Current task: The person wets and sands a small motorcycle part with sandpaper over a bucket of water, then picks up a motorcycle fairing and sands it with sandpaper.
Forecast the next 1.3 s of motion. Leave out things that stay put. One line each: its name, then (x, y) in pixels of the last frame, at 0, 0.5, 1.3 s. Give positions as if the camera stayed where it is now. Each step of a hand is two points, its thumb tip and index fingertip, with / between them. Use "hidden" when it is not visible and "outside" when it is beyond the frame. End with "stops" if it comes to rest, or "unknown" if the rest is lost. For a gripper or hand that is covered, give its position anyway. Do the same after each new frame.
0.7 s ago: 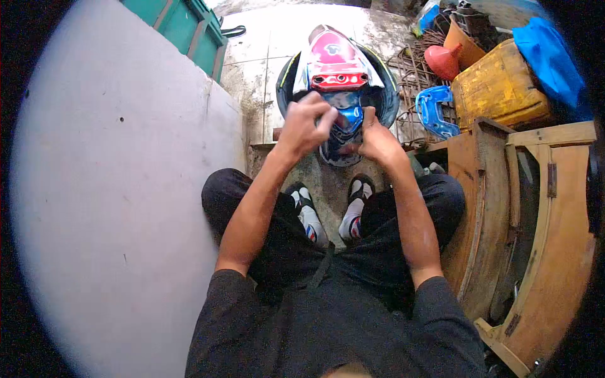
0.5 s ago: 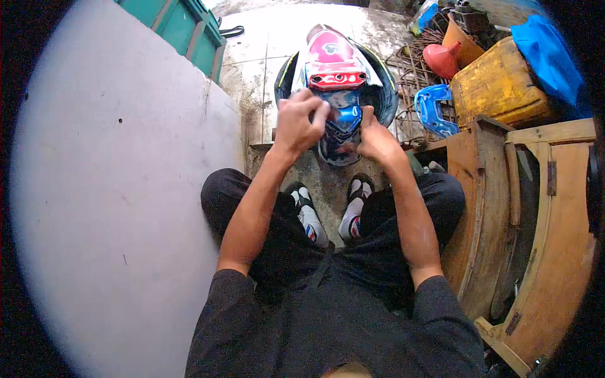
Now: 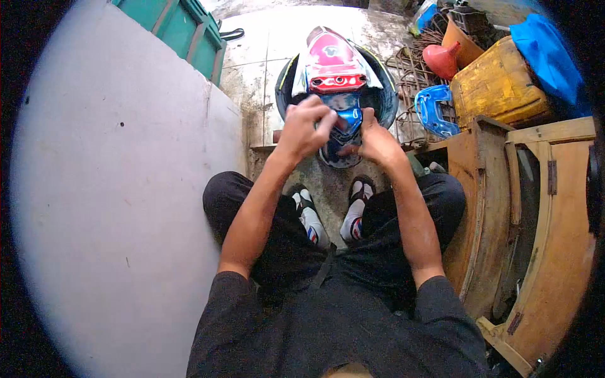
small piece of sandpaper: (339, 123) (342, 125) (328, 114)
left hand: (334, 117)/(333, 125) (335, 118)/(333, 124) (324, 106)/(322, 109)

